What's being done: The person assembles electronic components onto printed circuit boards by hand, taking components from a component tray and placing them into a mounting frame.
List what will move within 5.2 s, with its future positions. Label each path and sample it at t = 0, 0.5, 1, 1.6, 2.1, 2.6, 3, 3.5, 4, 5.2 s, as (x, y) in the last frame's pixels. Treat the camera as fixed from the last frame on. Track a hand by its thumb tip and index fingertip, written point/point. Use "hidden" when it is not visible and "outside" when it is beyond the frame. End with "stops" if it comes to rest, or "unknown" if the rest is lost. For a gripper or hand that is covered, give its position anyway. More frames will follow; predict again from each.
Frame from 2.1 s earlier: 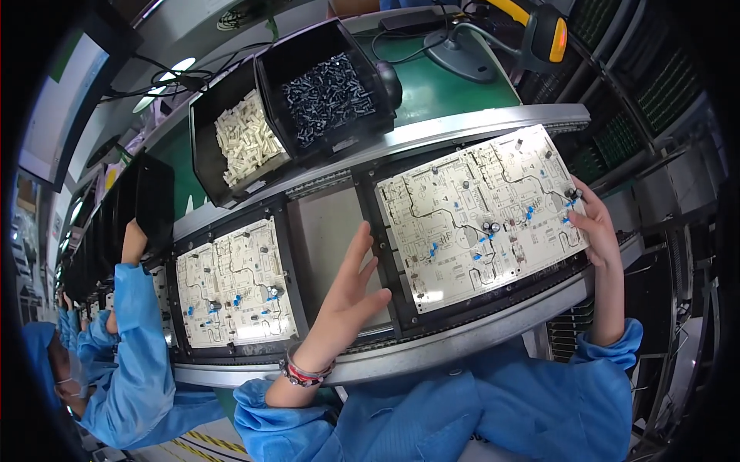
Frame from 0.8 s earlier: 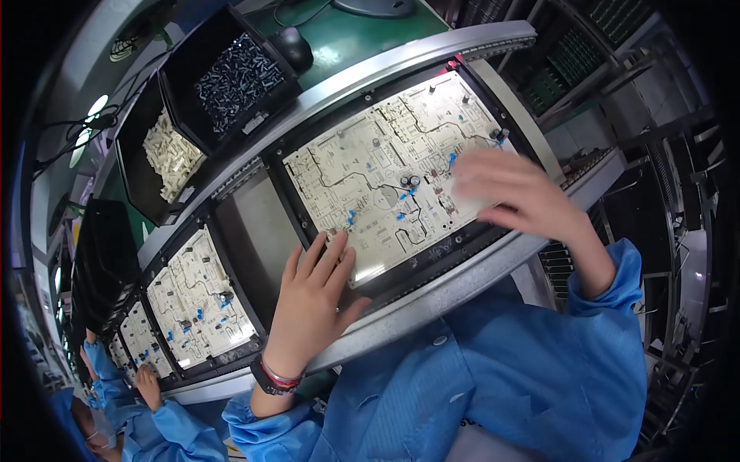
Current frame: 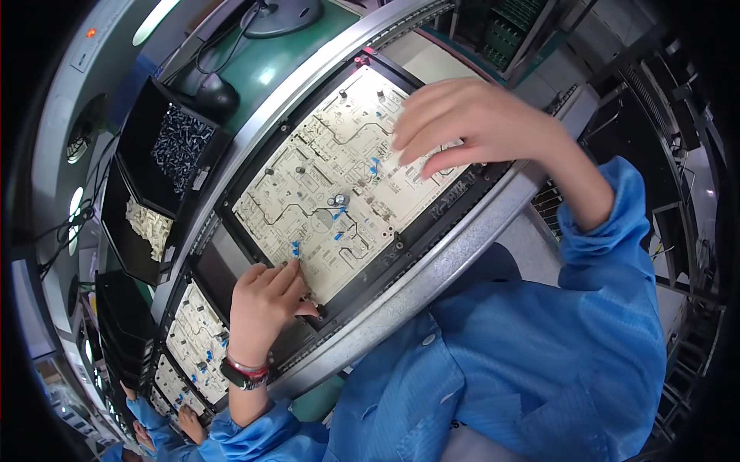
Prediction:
left hand: (310, 312)/(298, 276) (237, 224)/(232, 199) (236, 224)/(245, 193) (238, 231)/(250, 200) (263, 198)/(270, 166) (351, 143)/(331, 99) (324, 133)/(315, 103) (164, 211)/(166, 207) (155, 194)/(151, 186) (197, 224)/(192, 216)
right hand: (435, 186)/(417, 164) (471, 161)/(457, 159) (307, 133)/(290, 128) (291, 134)/(294, 129) (301, 70)/(300, 84) (356, 77)/(358, 73) (303, 82)/(306, 71) (211, 139)/(210, 133) (199, 121)/(196, 119) (270, 204)/(264, 200)

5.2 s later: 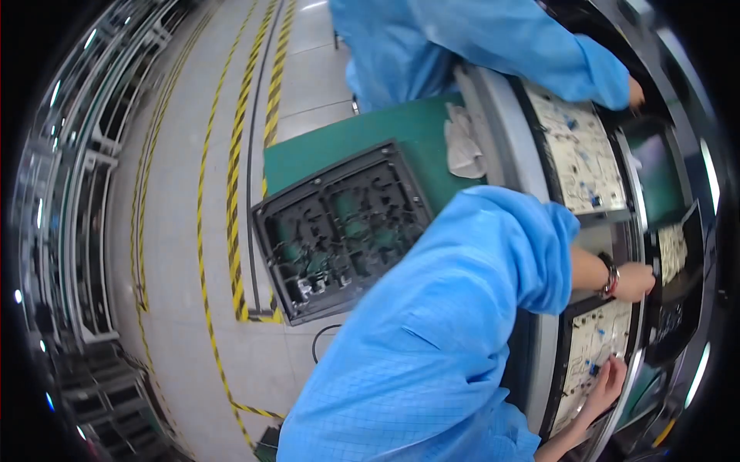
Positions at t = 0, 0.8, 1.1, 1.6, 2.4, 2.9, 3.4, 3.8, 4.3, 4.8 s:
small black capacitor: hidden (616, 360) (600, 351) (585, 336) (588, 343) stops
small white connector: hidden hidden hidden hidden (626, 307) (605, 361) (606, 359) hidden hidden hidden
left hand: (636, 295)/(640, 293) (627, 281)/(629, 274) (632, 275)/(633, 267) (627, 293)/(629, 287) (624, 309)/(630, 303) (592, 358)/(606, 364) (593, 353)/(607, 360) (592, 351)/(602, 360) (655, 262)/(656, 260) (655, 255)/(656, 257)
right hand: (607, 363)/(610, 358) (610, 366)/(614, 359) (594, 360)/(600, 351) (577, 343)/(581, 337) (588, 357)/(598, 345) (649, 392)/(651, 385) (648, 396)/(652, 388) (661, 346)/(664, 338) (648, 325)/(648, 322) (657, 325)/(657, 322)

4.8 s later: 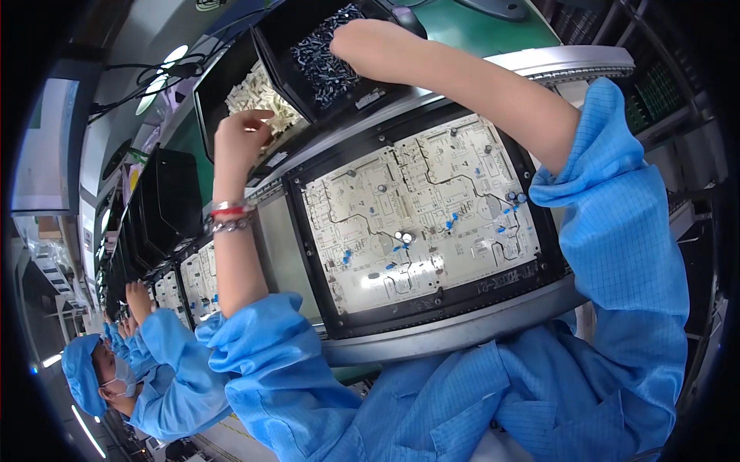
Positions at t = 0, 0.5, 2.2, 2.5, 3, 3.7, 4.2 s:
black mounting frame: hidden hidden hidden hidden hidden (380, 399) (373, 421)
small black capacitor: hidden (463, 190) (425, 251) stops
small white connector: (267, 122) (368, 179) hidden hidden hidden hidden hidden
left hand: (270, 123)/(274, 114) (369, 192)/(364, 162) (489, 185)/(501, 154) (482, 187)/(494, 157) (418, 208)/(436, 172) (309, 407)/(307, 408) (324, 432)/(309, 433)
right hand: (358, 57)/(356, 57) (473, 197)/(465, 194) (525, 124)/(515, 117) (523, 130)/(513, 123) (504, 169)/(505, 176) (420, 193)/(424, 200) (396, 367)/(368, 336)

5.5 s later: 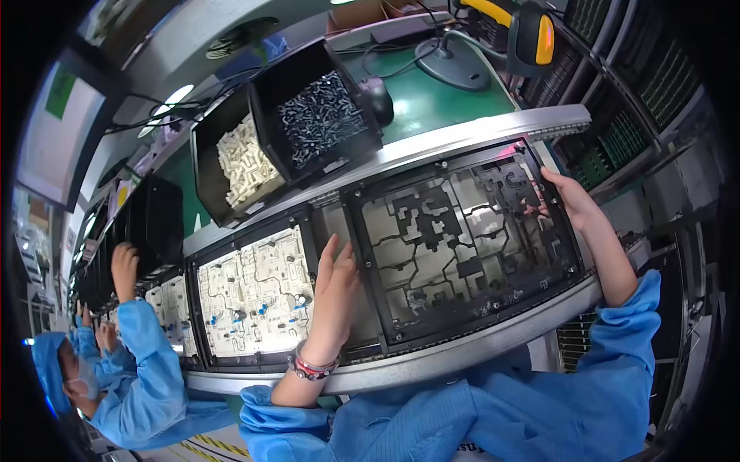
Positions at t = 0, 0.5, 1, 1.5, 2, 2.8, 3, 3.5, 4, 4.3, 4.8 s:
cream circuit board with green underside: hidden hidden hidden hidden hidden (579, 388) (580, 387) (571, 388) (569, 432) (597, 439) (601, 182)
black mounting frame: (462, 243) (488, 249) stops
left hand: (346, 260)/(336, 236) (343, 251)/(322, 220) (348, 253)/(336, 209) (384, 262)/(354, 209) (429, 341)/(419, 277) (439, 333)/(438, 286) (438, 333)/(436, 286) (426, 329)/(416, 280) (420, 314)/(401, 251) (367, 296)/(367, 247) (326, 299)/(306, 263)
right hand: (544, 168)/(534, 188) (612, 191)/(612, 167) (605, 360)/(600, 350) (637, 350)/(634, 339) (610, 405)/(612, 398) (571, 381)/(581, 383) (572, 383)/(579, 382) (560, 391)/(567, 392) (575, 441)/(580, 438) outside (622, 255)/(620, 220)

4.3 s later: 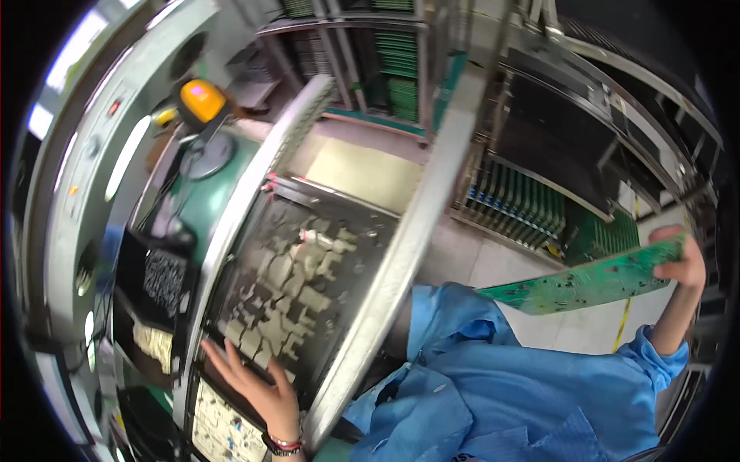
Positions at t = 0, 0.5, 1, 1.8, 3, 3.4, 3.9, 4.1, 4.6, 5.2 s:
cream circuit board with green underside: (590, 281) (345, 127) (308, 125) (305, 256) (296, 287) (299, 291) (293, 291) stops
left hand: (266, 364)/(226, 339) (267, 383)/(235, 372) (277, 370)/(240, 353) (260, 372)/(230, 350) (297, 372)/(277, 354) (295, 373)/(277, 358) (314, 403)/(293, 376) (314, 405)/(294, 374) (279, 385)/(270, 367) (230, 341)/(219, 319)
right hand: (654, 278)/(651, 258) (417, 150)/(377, 133) (363, 143)/(326, 140) (361, 206)/(336, 220) (338, 215)/(311, 233) (338, 213)/(305, 235) (348, 305)/(325, 311) (347, 308)/(333, 315) (373, 246)/(341, 240) (325, 226)/(310, 231)

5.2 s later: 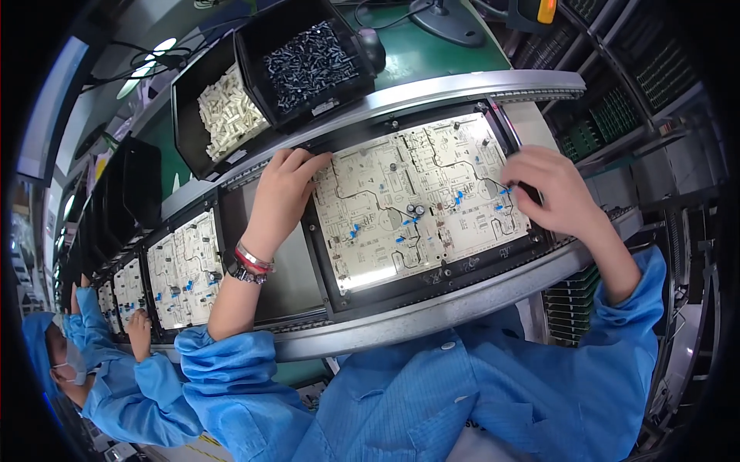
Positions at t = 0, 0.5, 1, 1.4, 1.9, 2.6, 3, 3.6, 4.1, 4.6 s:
left hand: (311, 185)/(326, 158) (305, 194)/(332, 169) (314, 194)/(328, 170) (271, 267)/(266, 248) outside outside outside outside (329, 451)/(289, 444) (257, 234)/(220, 203)
right hand: (522, 192)/(509, 182) (403, 137)/(396, 131) (483, 112)/(487, 108) (375, 104)/(375, 98) (211, 306)/(204, 299) (203, 307)/(201, 300) (224, 307)/(221, 301) (194, 281)/(194, 274) (308, 151)/(300, 146) (439, 94)/(422, 84)

